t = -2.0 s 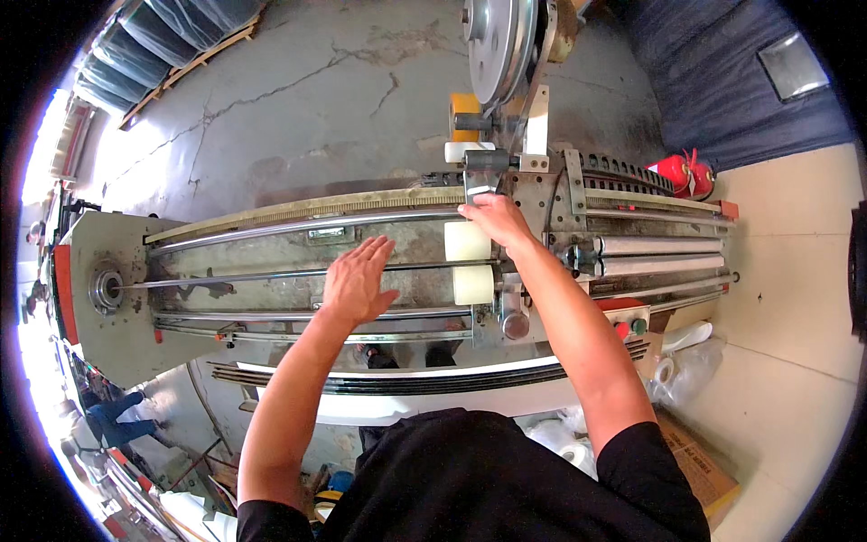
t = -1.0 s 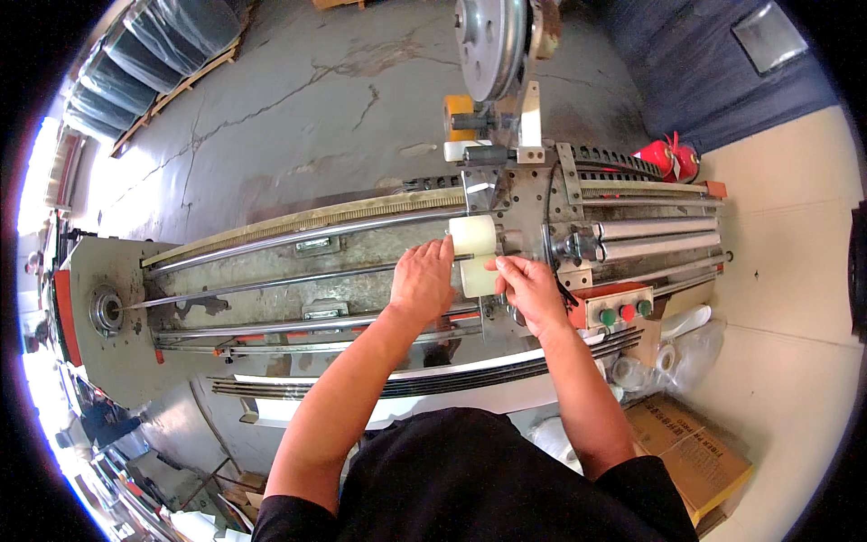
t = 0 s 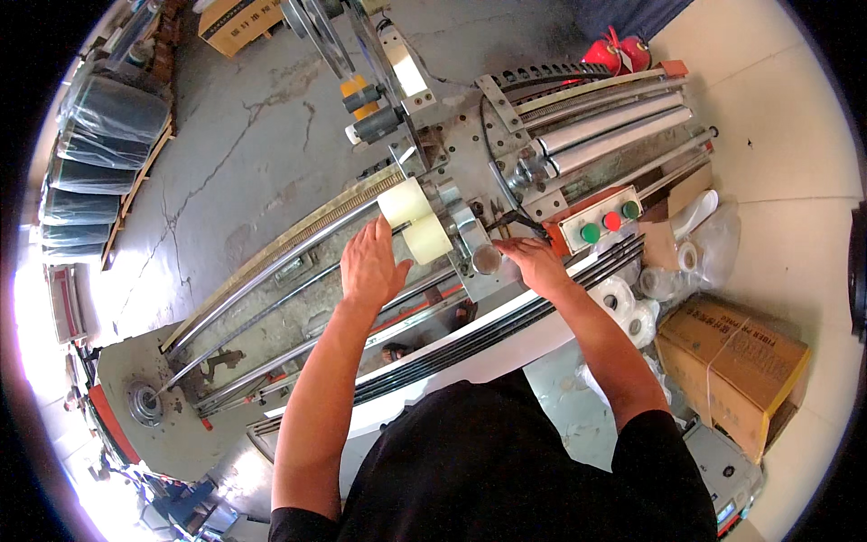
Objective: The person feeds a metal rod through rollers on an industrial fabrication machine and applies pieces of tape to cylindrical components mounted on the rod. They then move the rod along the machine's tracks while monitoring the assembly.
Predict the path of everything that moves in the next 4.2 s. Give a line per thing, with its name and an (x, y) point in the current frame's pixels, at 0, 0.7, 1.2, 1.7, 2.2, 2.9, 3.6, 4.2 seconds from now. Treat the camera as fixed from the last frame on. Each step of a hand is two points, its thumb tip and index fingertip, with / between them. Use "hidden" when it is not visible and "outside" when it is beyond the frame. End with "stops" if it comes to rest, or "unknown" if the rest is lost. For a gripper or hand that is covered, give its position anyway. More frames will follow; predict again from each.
small piece of white tape: hidden (506, 259) (503, 270) (509, 280) (439, 252) (406, 241) (422, 253) (428, 264)
left hand: (406, 264)/(383, 221) (405, 264)/(381, 224) (401, 261)/(372, 204) (404, 229)/(375, 192) (396, 223)/(385, 221) (398, 229)/(401, 231) (396, 228)/(384, 230) (397, 231)/(381, 235)
right hand: (516, 259)/(496, 242) (504, 267)/(502, 253) (504, 270)/(509, 266) (520, 276)/(525, 275) (438, 268)/(453, 250) (408, 257)/(426, 241) (435, 233)/(434, 247) (442, 232)/(440, 248)

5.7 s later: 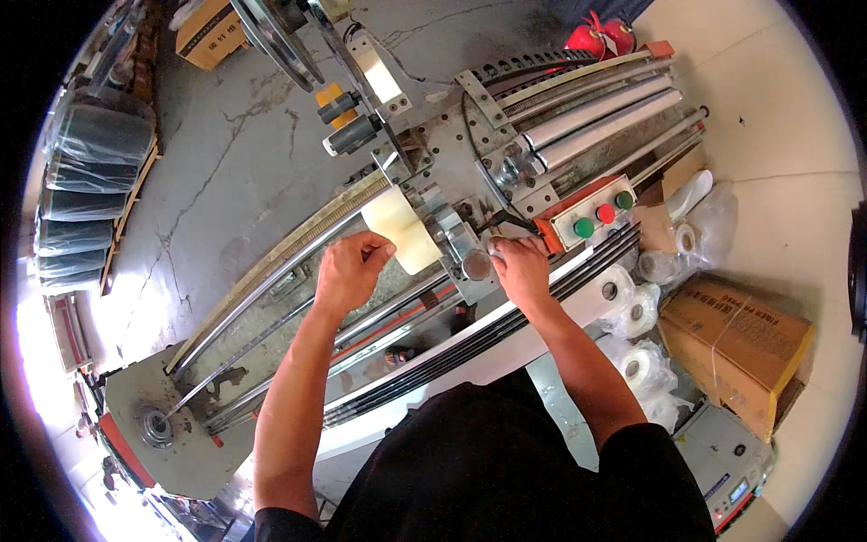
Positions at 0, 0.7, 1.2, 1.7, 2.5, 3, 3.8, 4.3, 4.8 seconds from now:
long dark metal rod: (291, 314) (291, 314) (307, 320) (356, 367) (418, 377) hidden hidden hidden hidden
long dark metal rod: hidden hidden hidden hidden hidden (402, 396) (404, 417) (479, 253) (472, 201)
left hand: (391, 248)/(384, 248) (403, 269)/(397, 268) (206, 366)/(201, 385) (277, 394)/(278, 391) (336, 427)/(326, 428) (279, 437)/(283, 437) (260, 466)/(270, 468) (268, 391)/(274, 389) (263, 336)/(272, 336)
right hand: (494, 258)/(494, 242) (384, 327)/(373, 310) (340, 285)/(340, 293) (568, 210)/(555, 197) (611, 276)/(618, 271) (416, 412)/(413, 397) (373, 438)/(374, 431) (466, 270)/(453, 261) (469, 206)/(456, 198)

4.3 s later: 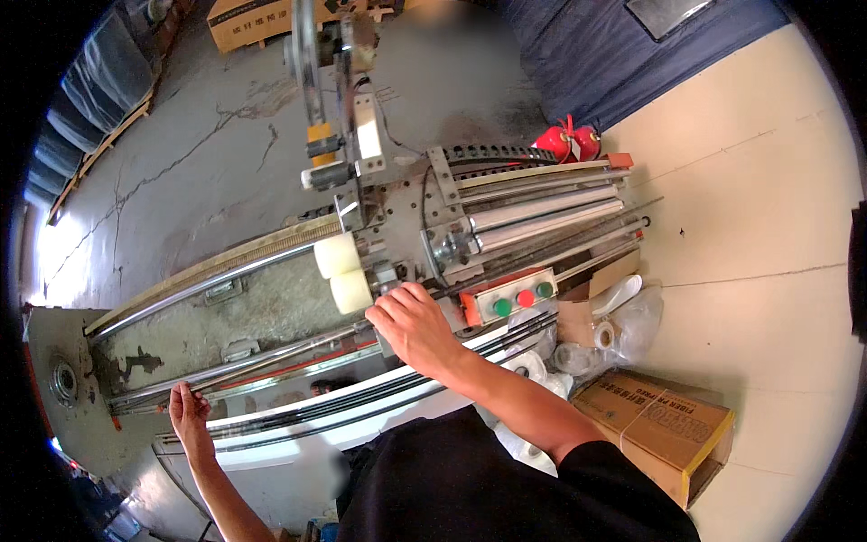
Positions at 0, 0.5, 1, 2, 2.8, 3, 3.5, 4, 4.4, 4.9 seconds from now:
long dark metal rod: (400, 313) (405, 266) (396, 263) (407, 277) (408, 280) (406, 280) (402, 274) stops
left hand: (182, 385)/(188, 385) (190, 332)/(198, 335) (215, 294)/(195, 282) (315, 293)/(319, 295) (336, 291)/(334, 301) (347, 300)/(347, 305) (358, 312)/(335, 287) (337, 295)/(328, 269) (350, 303)/(329, 263) (338, 301)/(328, 263)
right hand: (384, 325)/(375, 314) (401, 270)/(392, 260) (394, 272)/(386, 257) (401, 286)/(393, 276) (401, 294)/(393, 278) (400, 293)/(394, 276) (400, 286)/(392, 268) stops

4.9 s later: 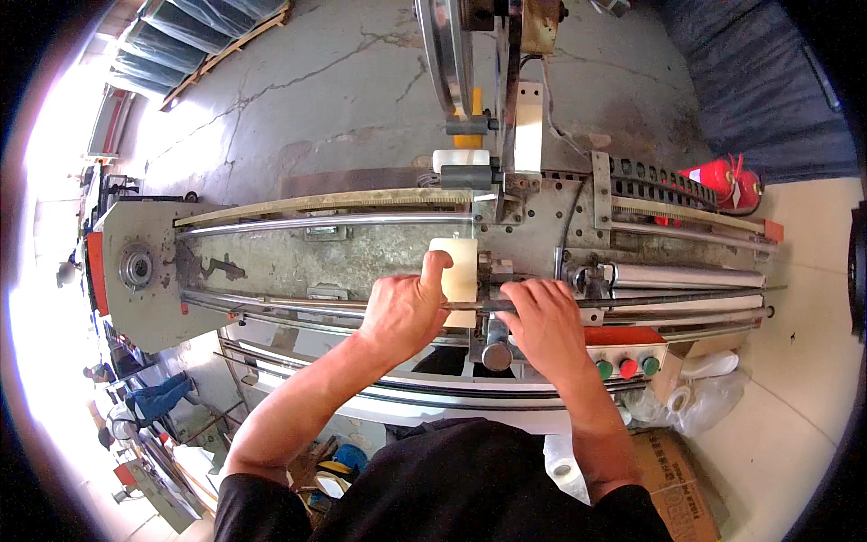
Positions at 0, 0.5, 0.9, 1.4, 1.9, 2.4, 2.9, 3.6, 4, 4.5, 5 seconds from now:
long dark metal rod: (518, 305) (515, 299) (524, 288) (528, 284) (526, 274) (520, 275) (459, 274) (269, 279) (233, 264) stops
left hand: (437, 309)/(439, 266) (411, 298)/(402, 300) (411, 292)/(408, 278) (450, 324)/(458, 276) (450, 315)/(458, 267) (453, 314)/(459, 266) (404, 314)/(405, 265) (255, 292)/(251, 264) (207, 291)/(199, 262) (183, 288)/(176, 262) (181, 286)/(166, 257)
right hand: (506, 313)/(509, 293) (501, 305)/(508, 289) (521, 296)/(523, 281) (527, 306)/(536, 274) (636, 382)/(653, 357) (466, 408)/(471, 395) (395, 403)/(398, 396) (247, 368)/(244, 355) (215, 371)/(208, 356) (281, 311)/(299, 282) (490, 249)/(524, 238)

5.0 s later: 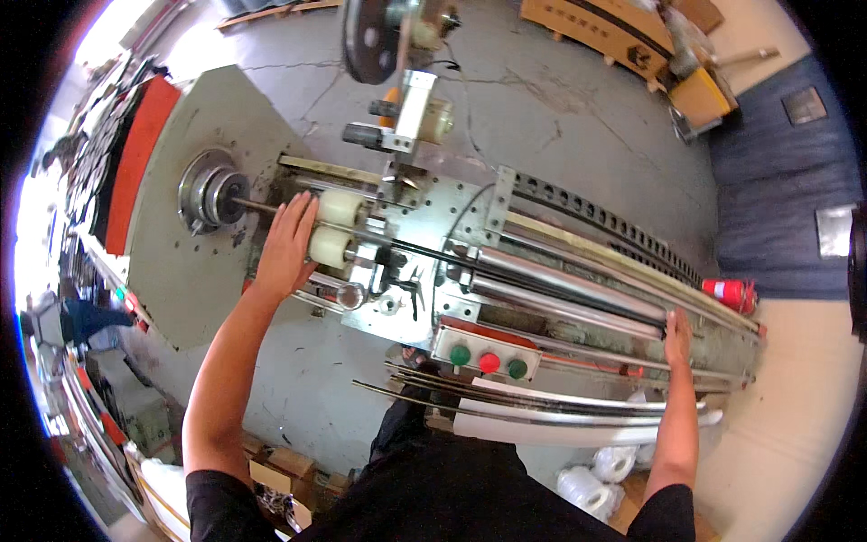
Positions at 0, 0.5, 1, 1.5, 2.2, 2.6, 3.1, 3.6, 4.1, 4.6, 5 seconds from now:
long dark metal rod: (427, 252) (419, 243) (412, 241) (405, 239) (390, 237) (378, 234) (356, 230) (343, 226) (328, 222) (321, 222) (315, 222)
left hand: (309, 256)/(316, 205) (303, 227)/(309, 218) (293, 226)/(294, 216) (293, 228)/(297, 212) (315, 239)/(324, 216) (301, 236)/(312, 210) (283, 230)/(290, 208) (321, 240)/(326, 224) (260, 225)/(264, 203) (316, 246)/(325, 218) (292, 239)/(300, 216)
right hand: (671, 314)/(677, 309) (671, 312)/(677, 306) (665, 312)/(674, 302) (664, 318)/(675, 307) (631, 315)/(643, 297) (604, 312)/(622, 291) (594, 314)/(615, 294) (542, 305)/(565, 280) (529, 299)/(556, 276) (482, 291)/(512, 265) (476, 288)/(504, 261)

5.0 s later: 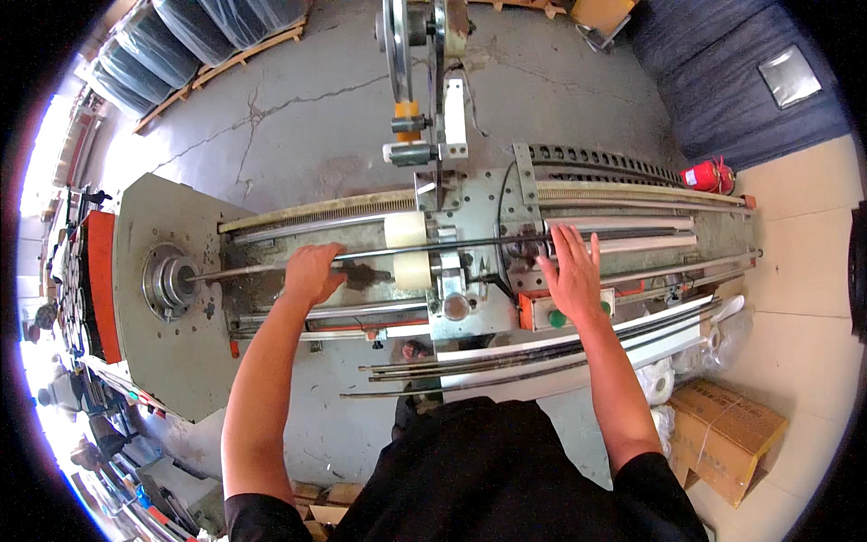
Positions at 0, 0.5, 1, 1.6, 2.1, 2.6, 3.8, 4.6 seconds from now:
long dark metal rod: (366, 253) (351, 259) (339, 259) (330, 258) (316, 261) (307, 263) (309, 259) (300, 258)
left hand: (340, 279)/(338, 254) (297, 286)/(290, 268) (388, 282)/(383, 252) (273, 285)/(264, 252) (357, 285)/(350, 245) (351, 283)/(347, 240) (389, 271)/(384, 243) (257, 276)/(250, 254)
right hand: (542, 258)/(557, 228) (551, 258)/(569, 230) (491, 268)/(509, 236) (475, 266)/(495, 235) (454, 268)/(476, 236) (453, 267)/(469, 238) (444, 267)/(470, 235) (456, 264)/(480, 236)

